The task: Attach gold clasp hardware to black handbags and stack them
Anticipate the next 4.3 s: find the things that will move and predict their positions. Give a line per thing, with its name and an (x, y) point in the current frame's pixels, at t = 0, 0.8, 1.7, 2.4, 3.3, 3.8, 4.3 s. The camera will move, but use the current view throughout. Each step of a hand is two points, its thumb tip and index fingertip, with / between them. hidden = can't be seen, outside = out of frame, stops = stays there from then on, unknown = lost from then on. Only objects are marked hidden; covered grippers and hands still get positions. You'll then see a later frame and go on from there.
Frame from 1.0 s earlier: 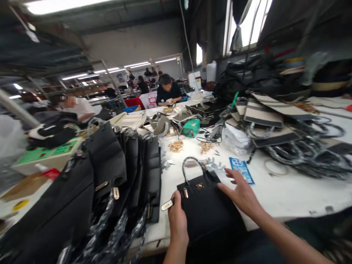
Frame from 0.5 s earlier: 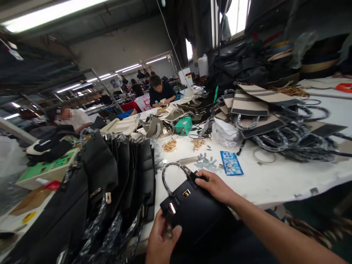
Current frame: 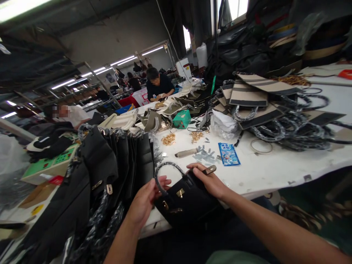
black handbag panel with beige lining: (190, 205) (186, 200) (180, 191) (181, 200) (186, 217) stops
small gold clasp fitting: hidden hidden hidden (171, 146) (185, 185) (186, 184) (183, 184)
left hand: (152, 178)/(164, 178) (177, 190)/(179, 177) (176, 194)/(183, 186) (176, 194)/(184, 184) (182, 191)/(187, 182) (181, 189)/(183, 180) (181, 190)/(184, 178)
right hand: (195, 170)/(189, 169) (175, 172)/(184, 178) (169, 144)/(170, 143) (172, 145)/(175, 145) (189, 186)/(187, 186) (189, 187)/(188, 187) (187, 188)/(183, 182)

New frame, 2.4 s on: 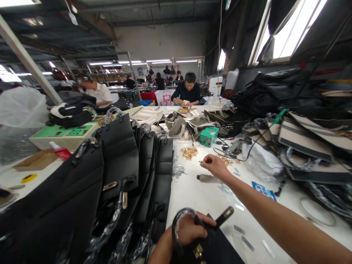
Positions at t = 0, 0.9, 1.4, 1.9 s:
black handbag panel with beige lining: (212, 248) outside outside outside
small gold clasp fitting: (201, 162) (220, 227) (219, 225) (213, 222)
left hand: (206, 235)/(215, 223) (212, 234)/(216, 220) (214, 232)/(211, 214) (213, 233)/(211, 211)
right hand: (202, 162)/(205, 162) (226, 232)/(221, 230) (224, 232)/(221, 231) (219, 231)/(212, 219)

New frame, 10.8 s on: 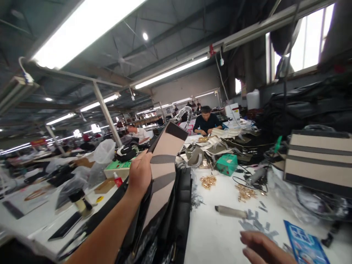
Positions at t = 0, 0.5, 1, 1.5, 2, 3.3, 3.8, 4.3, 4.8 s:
black handbag panel with wrapped handles: (161, 176) (201, 231) outside outside outside outside hidden outside outside
left hand: (150, 154)/(156, 156) (163, 198)/(173, 189) outside outside/(206, 247) (225, 257)/(225, 245) outside outside outside (231, 247)/(225, 233)

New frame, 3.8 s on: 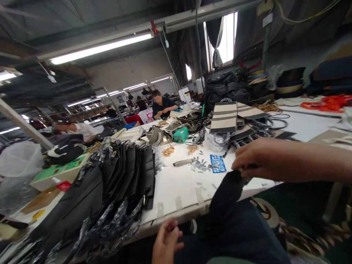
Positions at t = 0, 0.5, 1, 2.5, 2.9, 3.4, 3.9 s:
black handbag panel with wrapped handles: (227, 199) (200, 195) (196, 197) (186, 182) (185, 180) (183, 179) (181, 178)
left hand: (179, 226)/(173, 218) (189, 180)/(187, 176) (179, 177)/(176, 174) (174, 177)/(178, 179) (173, 178)/(178, 183) unknown
right hand: (242, 178)/(241, 176) (183, 167)/(181, 160) (191, 183)/(191, 178) (180, 157)/(181, 158) (168, 157)/(168, 155) (165, 156)/(168, 157) (165, 148)/(166, 152)

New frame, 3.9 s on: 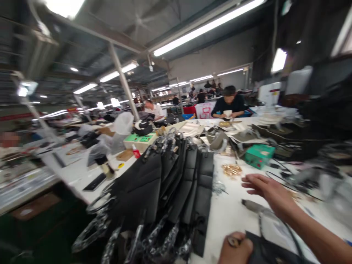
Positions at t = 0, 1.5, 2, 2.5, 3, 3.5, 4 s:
black handbag panel with wrapped handles: (272, 253) outside outside outside outside outside outside
left hand: (250, 238)/(250, 243) (245, 238)/(247, 240) (242, 237)/(245, 237) (243, 239)/(247, 240) (243, 239)/(248, 239) (246, 240)/(251, 241) (246, 239)/(246, 235)
right hand: (248, 176)/(244, 179) (261, 248)/(260, 248) (259, 255)/outside (254, 252)/(259, 258) (253, 247)/(251, 244) (254, 245)/(254, 241) (255, 246)/(256, 248)

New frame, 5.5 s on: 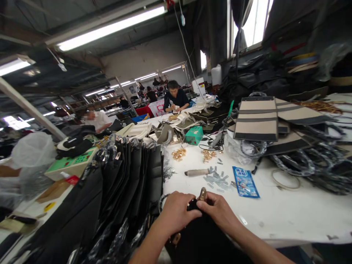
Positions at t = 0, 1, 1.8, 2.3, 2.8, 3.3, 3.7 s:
black handbag panel with wrapped handles: (203, 241) (188, 220) (197, 237) (200, 247) (198, 249) (193, 247) (194, 248)
small gold clasp fitting: hidden (179, 161) (189, 168) (213, 203) (196, 209) stops
left hand: (201, 215)/(196, 206) (197, 208)/(195, 203) (197, 210)/(195, 205) (200, 207)/(196, 204) stops
right hand: (197, 202)/(201, 207) (181, 162)/(181, 163) (191, 169)/(190, 168) (215, 202)/(214, 199) (199, 213)/(199, 211) (196, 212)/(195, 208) (197, 215)/(194, 212)

